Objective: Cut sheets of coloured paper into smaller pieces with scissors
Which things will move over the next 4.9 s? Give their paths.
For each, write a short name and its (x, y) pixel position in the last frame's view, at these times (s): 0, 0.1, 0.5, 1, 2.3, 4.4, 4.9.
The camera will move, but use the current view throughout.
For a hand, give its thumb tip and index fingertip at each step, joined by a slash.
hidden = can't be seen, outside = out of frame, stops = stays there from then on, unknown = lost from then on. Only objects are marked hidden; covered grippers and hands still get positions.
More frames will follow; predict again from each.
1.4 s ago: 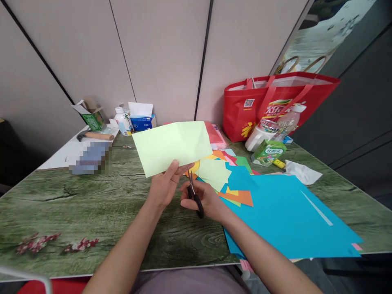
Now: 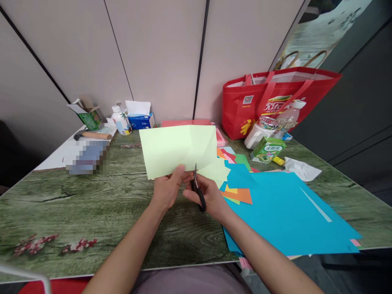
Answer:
light green paper sheet: (179, 149) (179, 149) (179, 150) (179, 150) (180, 154) hidden (185, 157)
left hand: (186, 165)/(181, 152) (186, 165)/(182, 153) (185, 165)/(181, 152) (184, 165)/(180, 151) (184, 167)/(176, 159) unknown

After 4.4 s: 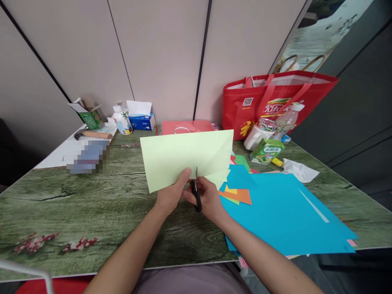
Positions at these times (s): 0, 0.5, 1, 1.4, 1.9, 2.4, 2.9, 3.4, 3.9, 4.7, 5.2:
black-handled scissors: (196, 189) (197, 187) (197, 187) (199, 187) (199, 187) (199, 186) (200, 186) (200, 185) (200, 184) (197, 184) (220, 171)
light green paper sheet: hidden (186, 157) (191, 159) (194, 161) (194, 161) (194, 161) (197, 161) (196, 161) (196, 160) (193, 160) (178, 160)
right hand: (180, 195)/(187, 185) (180, 194)/(189, 186) (182, 194)/(189, 186) (184, 193)/(193, 190) (183, 192)/(193, 189) (184, 191)/(192, 188) (184, 189)/(194, 188) (184, 188)/(194, 188) (185, 189)/(193, 189) (182, 193)/(188, 182) (208, 171)/(209, 167)

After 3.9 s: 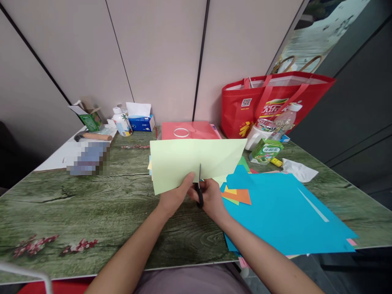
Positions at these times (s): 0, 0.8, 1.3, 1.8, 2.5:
black-handled scissors: (200, 185) (197, 185) (219, 172) (222, 168) (196, 188)
light green paper sheet: (195, 161) (193, 161) (177, 161) (192, 176) (174, 151)
left hand: (191, 174)/(181, 163) (187, 169)/(178, 164) (173, 160)/(172, 159) (164, 152)/(184, 156) (176, 159)/(167, 148)
right hand: (185, 190)/(193, 189) (182, 193)/(187, 183) (207, 172)/(208, 168) (209, 166)/(212, 163) (183, 200)/(184, 183)

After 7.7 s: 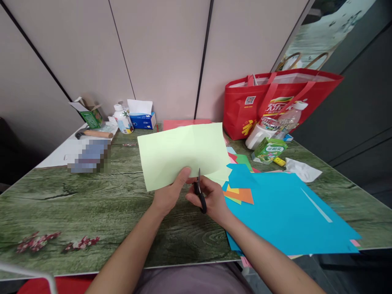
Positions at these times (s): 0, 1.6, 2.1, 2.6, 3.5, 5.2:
black-handled scissors: (199, 189) (203, 188) (203, 187) (204, 186) (205, 187) (205, 183)
light green paper sheet: (183, 153) hidden (194, 156) (197, 157) (186, 161) (182, 161)
right hand: (186, 197)/(188, 185) (187, 193)/(196, 186) (187, 193)/(197, 186) (187, 192)/(196, 186) (189, 191)/(195, 192) (188, 185)/(196, 191)

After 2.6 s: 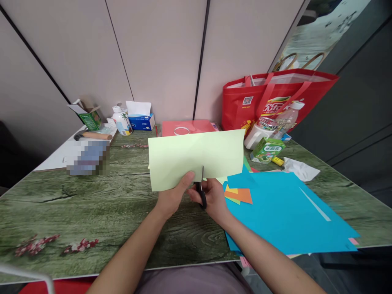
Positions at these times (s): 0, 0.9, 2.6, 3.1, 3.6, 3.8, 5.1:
black-handled scissors: (202, 186) (203, 188) (203, 184) (199, 183) (199, 178) (197, 180) (184, 196)
light green paper sheet: (195, 158) (184, 162) (180, 162) (177, 160) (173, 161) (171, 161) (206, 170)
light green paper offcut: hidden hidden hidden (219, 158) (215, 169) (215, 169) hidden
left hand: (190, 173)/(186, 162) (191, 176)/(188, 163) (192, 174)/(190, 169) (192, 170)/(189, 170) unknown
right hand: (185, 193)/(194, 187) (187, 192)/(194, 193) (186, 186)/(194, 192) (185, 182)/(188, 184) (190, 180)/(190, 183) (187, 182)/(187, 187) (174, 202)/(172, 183)

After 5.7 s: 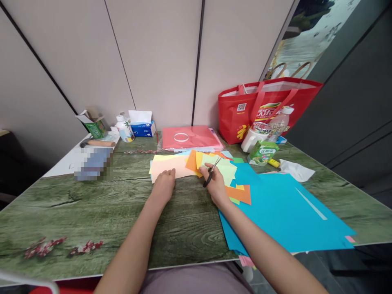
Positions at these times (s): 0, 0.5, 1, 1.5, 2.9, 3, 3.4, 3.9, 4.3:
black-handled scissors: (211, 171) (216, 171) (208, 170) (206, 171) (202, 174) (200, 175) (199, 175) (202, 174) (204, 173)
left hand: (172, 179)/(176, 172) (188, 189)/(197, 186) (194, 189)/(200, 187) (191, 187)/(197, 188) (164, 172)/(150, 164) (165, 172)/(152, 162) (165, 175)/(151, 159) stops
right hand: (202, 168)/(204, 165) (208, 165)/(209, 164) (204, 174)/(203, 166) (203, 175)/(201, 168) (194, 177)/(195, 168) (192, 179)/(194, 169) (191, 179)/(193, 170) (193, 176)/(196, 170) (196, 175)/(198, 168)

